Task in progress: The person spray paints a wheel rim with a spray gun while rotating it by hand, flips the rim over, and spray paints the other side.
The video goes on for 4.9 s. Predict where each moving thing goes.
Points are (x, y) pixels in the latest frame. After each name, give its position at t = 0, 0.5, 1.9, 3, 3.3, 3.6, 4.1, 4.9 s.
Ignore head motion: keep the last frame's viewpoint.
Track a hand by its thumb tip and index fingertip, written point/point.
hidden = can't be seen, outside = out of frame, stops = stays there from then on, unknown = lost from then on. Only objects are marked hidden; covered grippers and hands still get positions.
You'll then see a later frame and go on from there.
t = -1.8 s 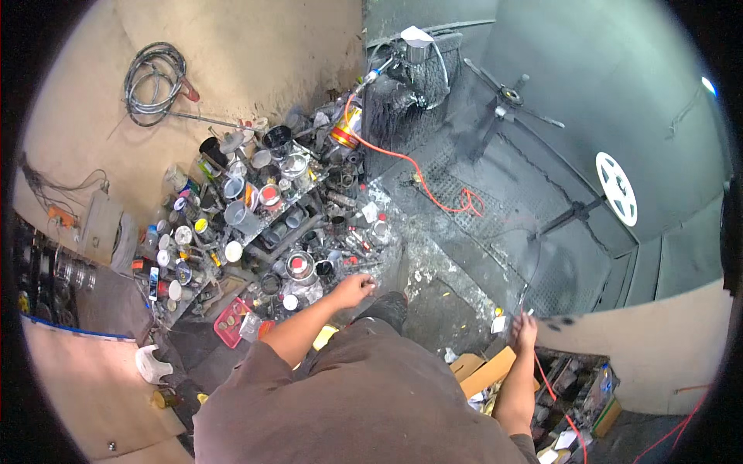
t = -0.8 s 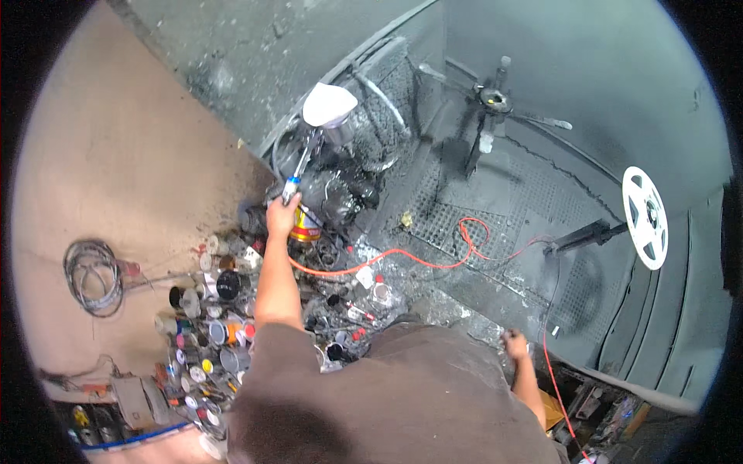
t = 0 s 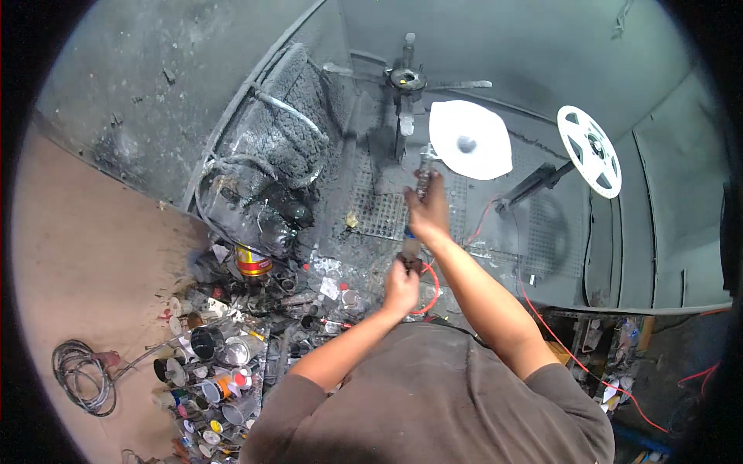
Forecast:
metal spray gun with white paper filter and red hose: (447, 157) (506, 216) (487, 242) (668, 191) (670, 199) (663, 205) (656, 177) (662, 200)
left hand: (417, 263)/(413, 260) (425, 255)/(424, 240) (433, 258)/(436, 262) (552, 268)/(556, 256) (572, 274)/(577, 264) (593, 270)/(589, 282) (571, 218)/(566, 221) (585, 194)/(582, 203)
right hand: (409, 189)/(428, 166) (456, 272)/(461, 231) (453, 282)/(453, 254) (577, 235)/(570, 213) (598, 239)/(593, 217) (631, 224)/(634, 211) (631, 198)/(633, 192) (639, 219)/(642, 218)

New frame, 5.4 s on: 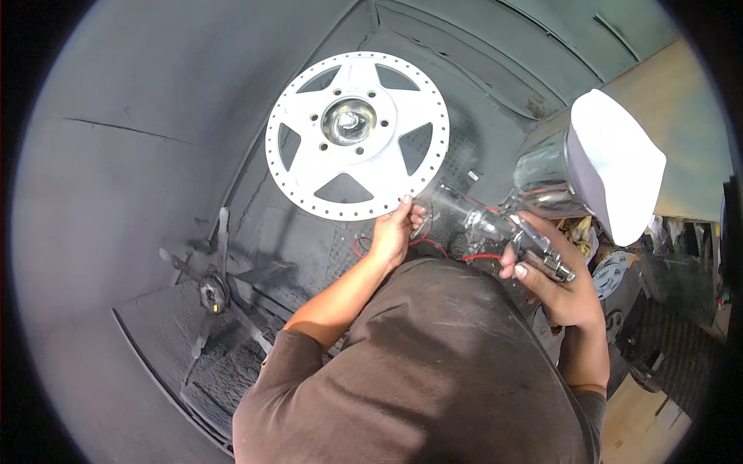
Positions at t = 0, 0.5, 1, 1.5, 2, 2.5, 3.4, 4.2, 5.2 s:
metal spray gun with white paper filter and red hose: (540, 191) (578, 167) (536, 192) (569, 169) (577, 151) (591, 120) (450, 120) (584, 89) (601, 160)
left hand: (406, 198)/(416, 196) (335, 222)/(347, 222) (357, 222)/(366, 222) (269, 203)/(284, 204) (302, 222)/(323, 223) (278, 189)/(294, 184) (405, 221)/(412, 205) (322, 209)/(335, 208) (400, 232)/(398, 215)
right hand: (516, 270)/(512, 219) (548, 234)/(551, 184) (519, 265)/(513, 215) (546, 240)/(544, 193) (553, 220)/(551, 170) (572, 186)/(573, 136) (464, 225)/(439, 171) (570, 163)/(563, 110) (589, 232)/(585, 181)

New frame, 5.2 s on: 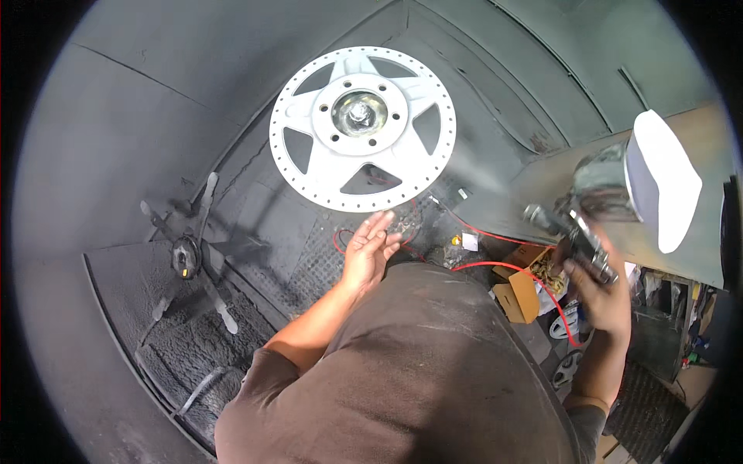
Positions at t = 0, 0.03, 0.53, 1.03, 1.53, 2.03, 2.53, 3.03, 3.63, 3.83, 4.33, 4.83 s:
metal spray gun with white paper filter and red hose: (594, 197) (589, 201) (607, 180) (573, 222) (607, 196) (603, 198) (581, 185) (486, 134) (581, 208) (540, 240) (413, 326) (258, 442)
left hand: (383, 231)/(385, 215) (386, 237)/(388, 221) (294, 189)/(310, 190) (379, 227)/(386, 221) (325, 213)/(332, 194) (369, 229)/(371, 212) (383, 240)/(386, 230) (380, 237)/(384, 231) (408, 254)/(409, 246) (432, 303)/(431, 290) (389, 377)/(385, 377) (410, 430)/(411, 430)
right hand: (570, 262)/(575, 214) (563, 272)/(568, 224) (568, 248)/(576, 200) (545, 302)/(544, 247) (571, 262)/(580, 212) (563, 272)/(572, 221) (556, 268)/(557, 215) (490, 234)/(483, 173) (548, 250)/(554, 210) (517, 271)/(515, 241) (432, 333)/(421, 319) (271, 433)/(258, 418)

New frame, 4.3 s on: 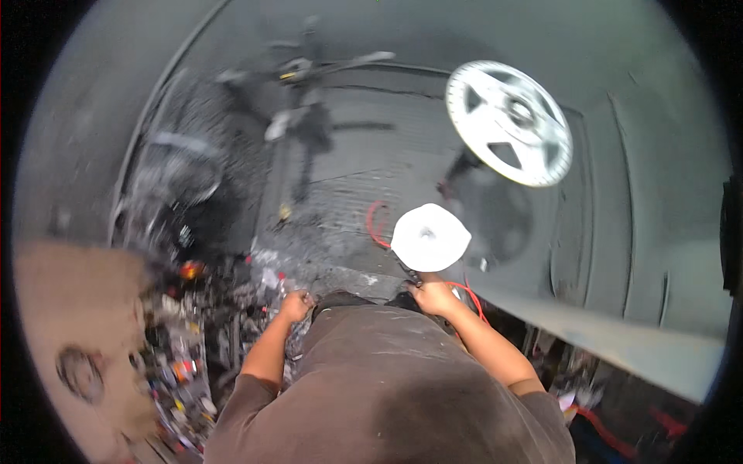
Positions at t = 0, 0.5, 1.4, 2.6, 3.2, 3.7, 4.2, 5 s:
metal spray gun with white paper filter and red hose: (424, 249) (184, 200) (132, 193) stops
white five-spoke wheel rim: (511, 121) (511, 121) (511, 121) (527, 123) (585, 52) (544, 103) (531, 117) (510, 117)
left hand: (317, 302)/(312, 300) (265, 370)/(265, 372) (269, 357)/(270, 351) (467, 66)/(465, 85) (477, 5)/(499, 22) (445, 43)/(467, 56) (451, 59)/(458, 72) (224, 218)/(228, 228)
right hand: (410, 288)/(412, 271) (193, 219)/(201, 199) (156, 234)/(163, 206) (586, 167)/(565, 171) (649, 159)/(623, 126) (616, 179)/(597, 150) (602, 179)/(584, 161) (452, 223)/(452, 234)

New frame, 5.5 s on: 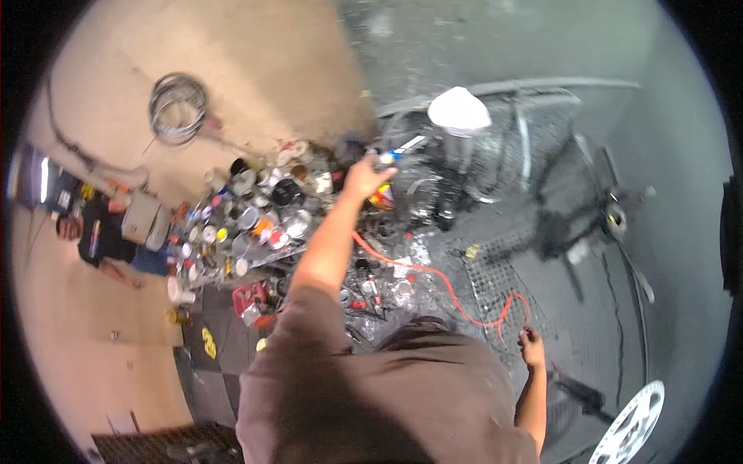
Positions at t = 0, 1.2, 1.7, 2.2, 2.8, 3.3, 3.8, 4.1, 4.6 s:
metal spray gun with white paper filter and red hose: (450, 137) (538, 231) (576, 247) (588, 267) (638, 358) outside hidden hidden hidden
left hand: (393, 172)/(375, 158) (482, 279)/(470, 265) (510, 307)/(504, 285) (474, 338)/(477, 341) (488, 373)/(490, 382) (534, 437)/(528, 436) (627, 390)/(626, 390) (643, 400)/(638, 400) (592, 412)/(587, 411)
right hand: (522, 333)/(523, 329) (513, 227)/(531, 220) (547, 239)/(561, 230) (559, 266)/(572, 253) (594, 352)/(619, 339) (604, 458)/(617, 458) (605, 446)/(617, 443) (628, 448)/(630, 452) outside

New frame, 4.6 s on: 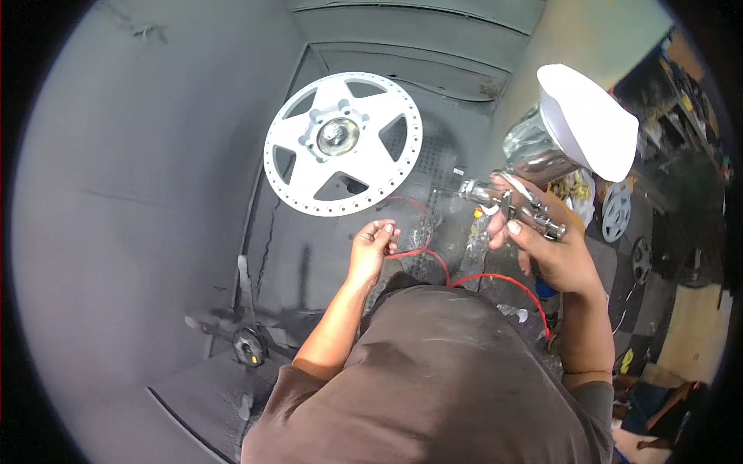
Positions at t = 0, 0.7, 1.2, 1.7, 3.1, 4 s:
metal spray gun with white paper filter and red hose: (525, 160) (555, 157) (557, 165) (545, 176) (536, 186) (533, 212)
white five-spoke wheel rim: (340, 142) (344, 141) (341, 143) (341, 144) (326, 155) (318, 168)
left hand: (391, 226)/(395, 226) (385, 195)/(395, 196) (381, 199)/(392, 200) (347, 217)/(357, 217) (338, 232)/(336, 227) (322, 249)/(319, 237)
right hand: (512, 222)/(500, 179) (531, 220)/(523, 181) (538, 228)/(534, 185) (534, 244)/(525, 201) (509, 262)/(506, 211) (492, 278)/(498, 231)

